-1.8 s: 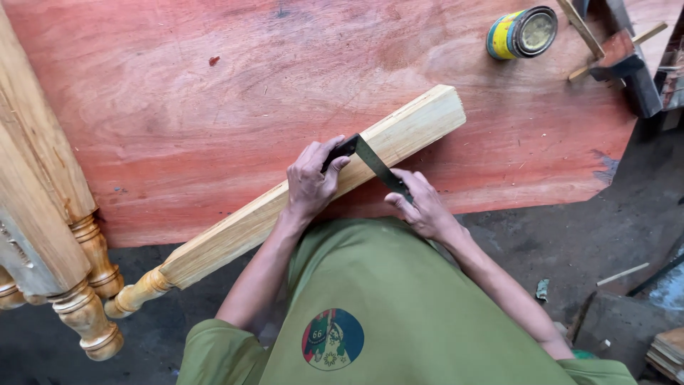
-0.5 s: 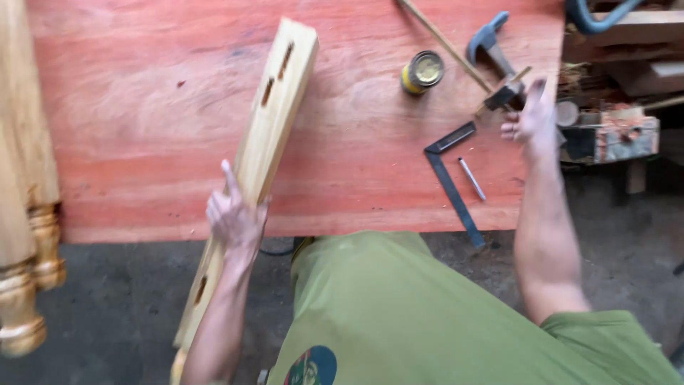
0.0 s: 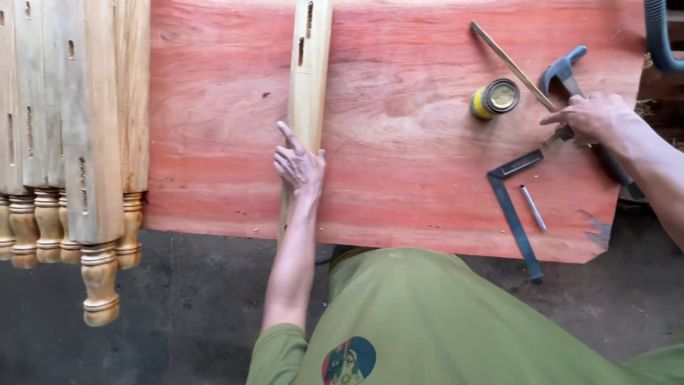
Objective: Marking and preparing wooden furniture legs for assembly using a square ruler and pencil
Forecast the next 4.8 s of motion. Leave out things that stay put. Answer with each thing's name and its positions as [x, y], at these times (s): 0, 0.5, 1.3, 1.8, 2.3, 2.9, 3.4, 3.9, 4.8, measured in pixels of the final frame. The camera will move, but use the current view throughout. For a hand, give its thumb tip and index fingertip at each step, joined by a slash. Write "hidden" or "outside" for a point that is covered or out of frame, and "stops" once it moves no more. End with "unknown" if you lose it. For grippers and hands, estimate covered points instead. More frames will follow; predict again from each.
wooden furniture leg with mortises: [305, 134] [302, 138] [292, 133] [289, 127] [288, 127] [287, 122] [290, 126] [300, 137] [444, 235]
wooden marking gauge: [566, 121] [472, 98] [301, 56] [291, 5] [283, 31] outside outside [391, 7] outside
left hand: [323, 152]/[277, 125] [315, 132]/[280, 113] [309, 138]/[271, 113] [302, 137]/[267, 113] [304, 138]/[267, 113] [301, 135]/[266, 111] [303, 137]/[267, 113] [313, 153]/[278, 126] [416, 225]/[446, 227]

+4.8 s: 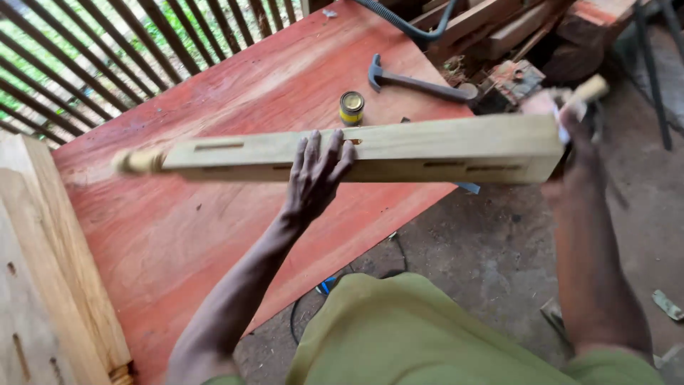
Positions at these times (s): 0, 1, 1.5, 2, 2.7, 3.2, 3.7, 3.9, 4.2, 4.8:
wooden furniture leg with mortises: [353, 153] [336, 235] [335, 243] [326, 246] [319, 247] [319, 251] [320, 248] [321, 250] [323, 257] [356, 298]
wooden marking gauge: [577, 112] [458, 277] [433, 276] [378, 254] [356, 249] [391, 276] [382, 274] [425, 304] [415, 295] [486, 259]
left hand: [333, 162]/[348, 146] [374, 275]/[387, 273] [369, 280]/[382, 267] [363, 285]/[376, 272] [360, 288]/[374, 287] [356, 290]/[370, 284] [355, 287]/[369, 285] [353, 290]/[368, 285] [350, 287]/[361, 272] [375, 317]/[390, 309]
right hand: [567, 111]/[562, 101] [469, 296]/[438, 260] [439, 283]/[415, 262] [383, 258]/[365, 242] [353, 245]/[339, 235] [387, 274]/[373, 259] [380, 272]/[365, 257] [428, 305]/[409, 286] [419, 293]/[398, 277] [456, 296]/[473, 220]

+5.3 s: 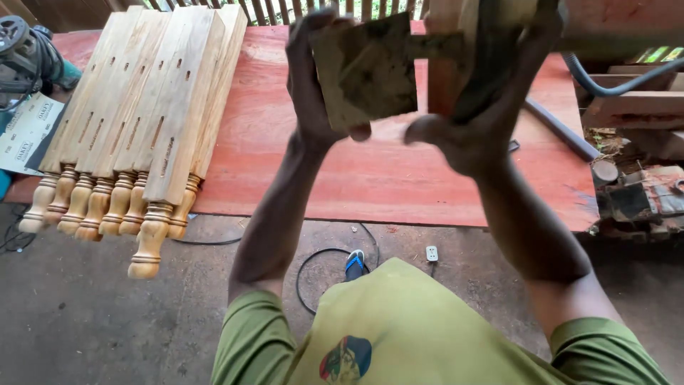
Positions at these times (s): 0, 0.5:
wooden furniture leg with mortises: [366, 73] [379, 25]
wooden marking gauge: [481, 53] [457, 48]
left hand: [362, 148]/[325, 16] [368, 102]/outside
right hand: [408, 145]/[550, 24] [476, 78]/[483, 2]

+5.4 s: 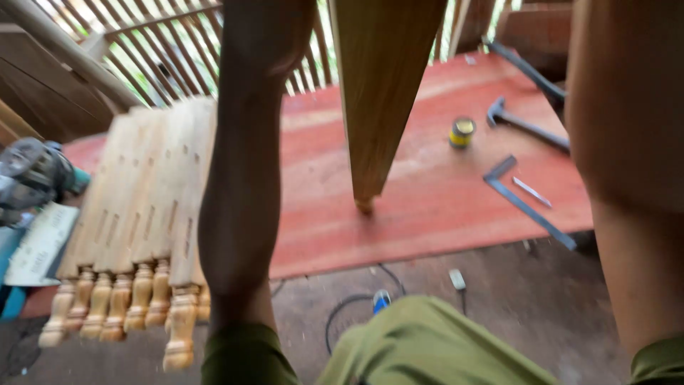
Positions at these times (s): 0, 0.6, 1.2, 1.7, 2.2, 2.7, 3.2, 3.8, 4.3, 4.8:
wooden furniture leg with mortises: [379, 75] [378, 165] [327, 215] [334, 232] [326, 225] [319, 233] [338, 244] stops
wooden marking gauge: hidden hidden [484, 219] [500, 206] [507, 208] stops
small yellow tin can: [462, 133] [462, 133] [462, 133] [462, 133] [462, 133] [462, 134] [417, 209] [419, 214] [416, 204] [416, 202]
silver pen: [531, 191] [531, 191] [531, 191] [531, 191] [531, 191] [531, 191] [531, 191] [535, 161] [415, 173] [411, 171]
left hand: outside/[308, 18] [414, 134]/[365, 136] [343, 199]/[311, 195] [346, 237]/[311, 220] [330, 244]/[316, 236] [322, 248]/[303, 222] [334, 259]/[325, 223] [429, 209]/[401, 192] [424, 187]/[395, 185] [404, 184]/[392, 196]

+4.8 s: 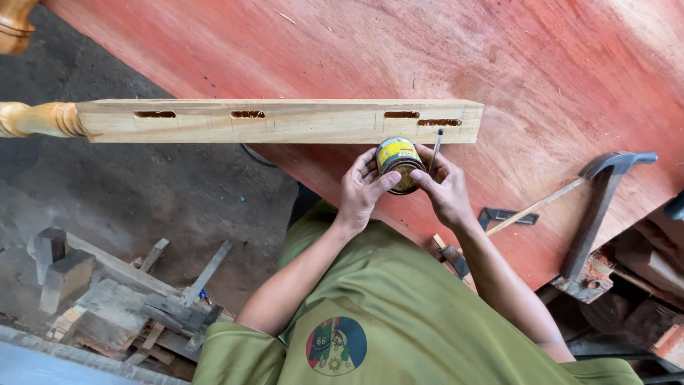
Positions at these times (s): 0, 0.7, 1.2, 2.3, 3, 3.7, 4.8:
silver pen: [435, 151] [431, 144] [426, 145] [424, 145] [427, 143] [428, 137] [410, 119]
left hand: [400, 175]/[381, 148] [400, 168]/[382, 145] [401, 167]/[382, 144] [399, 167]/[381, 144] [397, 164]/[383, 145] stops
right hand: [411, 173]/[414, 145] [409, 162]/[407, 142] [402, 164]/[400, 143] [405, 168]/[402, 145] [406, 167]/[405, 144] [405, 162]/[405, 141] [391, 127]/[387, 130]

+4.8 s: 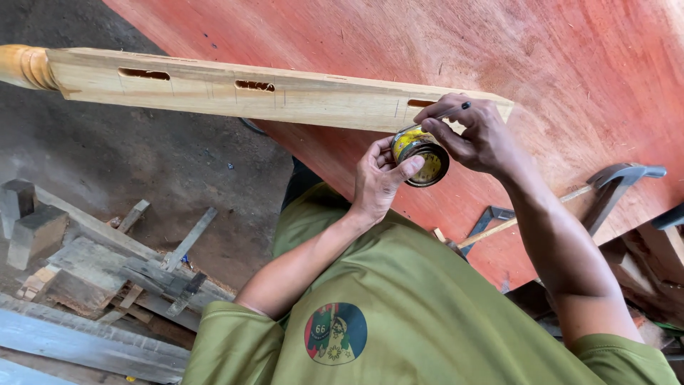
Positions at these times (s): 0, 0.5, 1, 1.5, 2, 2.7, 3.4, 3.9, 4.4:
small yellow tin can: [420, 157] [419, 157] [420, 157] [419, 157] [419, 156] [419, 155] [420, 155] [420, 155] [427, 178]
silver pen: [447, 115] [445, 118] [450, 115] [440, 113] [440, 120] [458, 119] [459, 121] [462, 119] [531, 126]
left hand: [422, 157]/[402, 137] [422, 156]/[404, 138] [423, 156]/[403, 137] [424, 156]/[404, 137] [423, 157]/[403, 138] [424, 157]/[404, 138] [423, 156]/[403, 136] [423, 156]/[403, 137] [432, 187]/[410, 157]
right hand: [424, 122]/[419, 125] [422, 123]/[417, 126] [425, 123]/[418, 125] [418, 121]/[413, 124] [421, 126]/[416, 124] [432, 122]/[426, 121] [436, 123]/[432, 123] [443, 120]/[437, 122] [504, 133]/[493, 146]

